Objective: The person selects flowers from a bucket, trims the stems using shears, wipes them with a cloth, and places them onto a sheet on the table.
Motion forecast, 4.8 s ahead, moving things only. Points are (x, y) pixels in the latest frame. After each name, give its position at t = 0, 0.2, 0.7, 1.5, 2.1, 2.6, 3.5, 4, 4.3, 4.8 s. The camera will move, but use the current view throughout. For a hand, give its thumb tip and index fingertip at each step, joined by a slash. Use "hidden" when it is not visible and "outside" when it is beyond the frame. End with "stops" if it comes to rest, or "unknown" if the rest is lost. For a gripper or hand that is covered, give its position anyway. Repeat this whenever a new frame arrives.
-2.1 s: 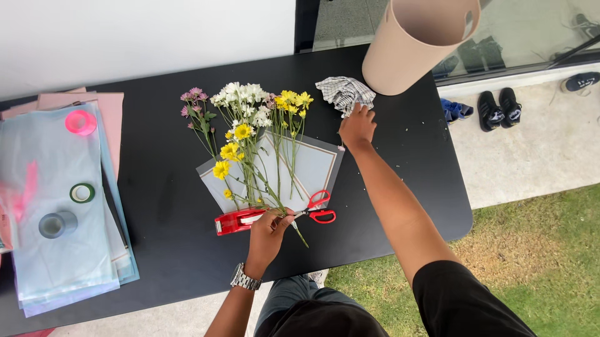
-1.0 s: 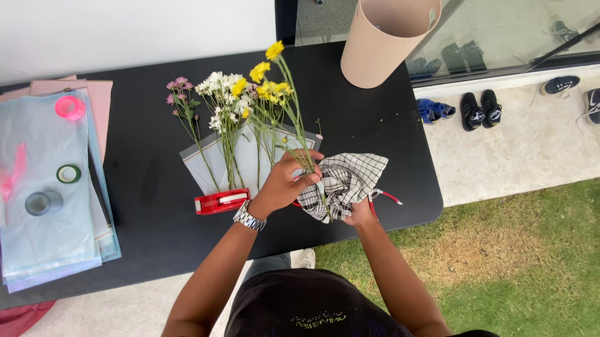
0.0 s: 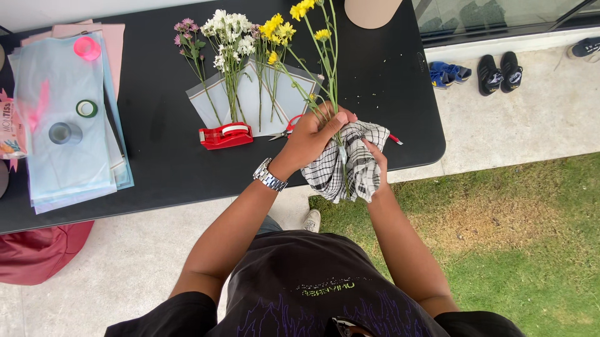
black and white checkered cloth: (347, 164) (338, 166) (311, 166) (294, 165) (329, 109) (315, 27) stops
yellow flower stem with small blooms: (321, 66) (310, 60) (257, 60) (254, 57) (215, 46) (249, 75) (294, 101) (302, 122) (305, 116) (303, 117)
red-handled shears: (392, 138) (392, 138) (392, 138) (392, 138) (392, 138) (392, 138) (392, 138) (376, 140) (373, 140) (359, 133)
left hand: (342, 115)/(354, 118) (333, 110)/(344, 114) (298, 124)/(302, 118) (269, 120)/(277, 113) (265, 84)/(264, 77) (287, 99)/(285, 98) (344, 115)/(347, 107) (331, 113)/(337, 110) stops
right hand: (362, 140)/(348, 143) (347, 141)/(333, 143) (329, 140)/(315, 141) (296, 137)/(300, 149) (329, 100)/(330, 102) (310, 39)/(311, 41) (348, 119)/(349, 119) (367, 159)/(390, 139) (365, 146)/(377, 139) (352, 142)/(349, 134)

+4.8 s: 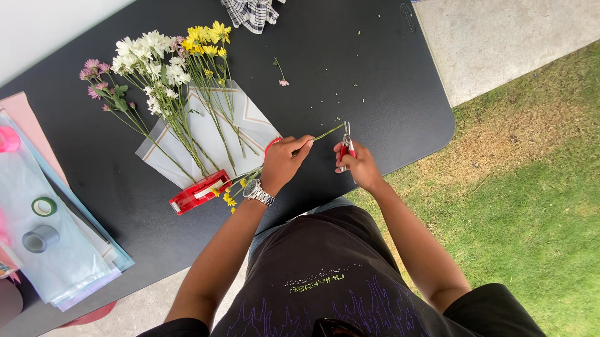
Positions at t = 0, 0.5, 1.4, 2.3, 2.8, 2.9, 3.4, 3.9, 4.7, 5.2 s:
yellow flower stem with small blooms: (275, 163) (274, 164) (271, 170) (267, 176) (253, 165) (260, 134) (239, 106) (190, 107) (204, 99) (212, 106)
left hand: (310, 142)/(312, 135) (310, 144)/(312, 138) (306, 150)/(308, 143) (303, 151)/(303, 146) (317, 160)/(315, 161) (321, 159)/(316, 160) (279, 162)/(275, 158) (213, 145)/(211, 138) (221, 134)/(220, 125) (232, 143)/(229, 139)
right hand: (342, 163)/(335, 150) (340, 161)/(336, 153) (339, 161)/(339, 155) (340, 149)/(362, 136) (344, 148)/(339, 141) (332, 161)/(323, 157) (280, 161)/(278, 162) (217, 153)/(215, 150) (236, 139)/(242, 138) (248, 153)/(245, 141)

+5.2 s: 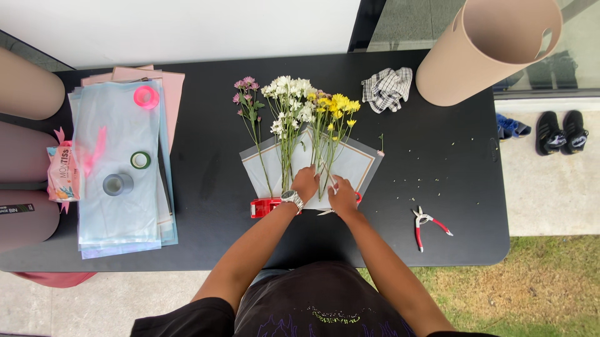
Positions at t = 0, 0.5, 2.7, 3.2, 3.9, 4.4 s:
left hand: (320, 175)/(317, 170) (335, 256)/(338, 254) unknown
right hand: (330, 188)/(331, 178) (339, 270)/(340, 273) (237, 292)/(242, 290) (136, 318)/(144, 315) outside outside

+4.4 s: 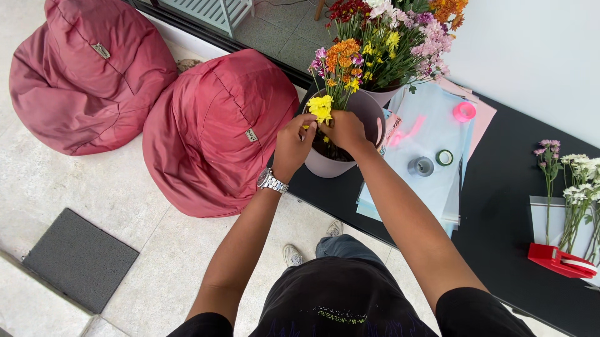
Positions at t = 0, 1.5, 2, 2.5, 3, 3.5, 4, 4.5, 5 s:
yellow flower stem with large blooms: (322, 118) (379, 99) (336, 82) (322, 68) (332, 57) (333, 53) (305, 48) (332, 57) (346, 53)
left hand: (315, 127)/(316, 118) (366, 131)/(365, 117) (354, 105)/(355, 107) (340, 90)/(339, 92) (333, 88)/(330, 91) (340, 104)/(346, 100) (331, 99)/(335, 97) (344, 104)/(350, 102) (343, 102)/(355, 97)
right hand: (322, 124)/(332, 124) (380, 90)/(383, 89) (381, 108)/(359, 110) (358, 102)/(349, 105) (336, 115)/(337, 110) (339, 119)/(334, 118) (355, 110)/(343, 109) (340, 126)/(353, 105) (346, 129)/(350, 114)

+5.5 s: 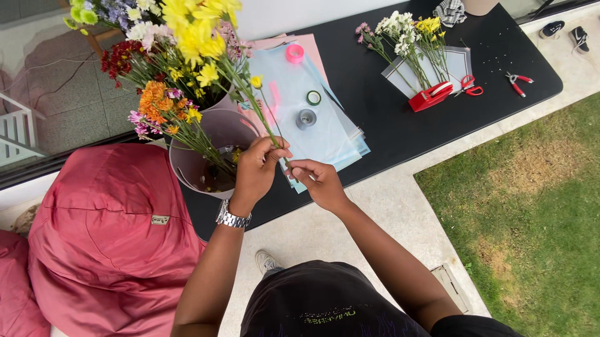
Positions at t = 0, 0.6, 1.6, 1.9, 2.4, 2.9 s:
yellow flower stem with large blooms: (234, 80) (417, 128) (581, 150) (569, 101) (568, 74) (592, 55)
left hand: (283, 146)/(289, 148) (424, 207)/(432, 196) (541, 206)/(543, 196) (537, 158)/(538, 146) (565, 115)/(560, 112) (598, 97)/(593, 94)
right hand: (295, 170)/(287, 163) (413, 223)/(406, 221) (519, 217)/(517, 212) (514, 169)/(510, 165) (538, 143)/(535, 141) (564, 130)/(563, 126)

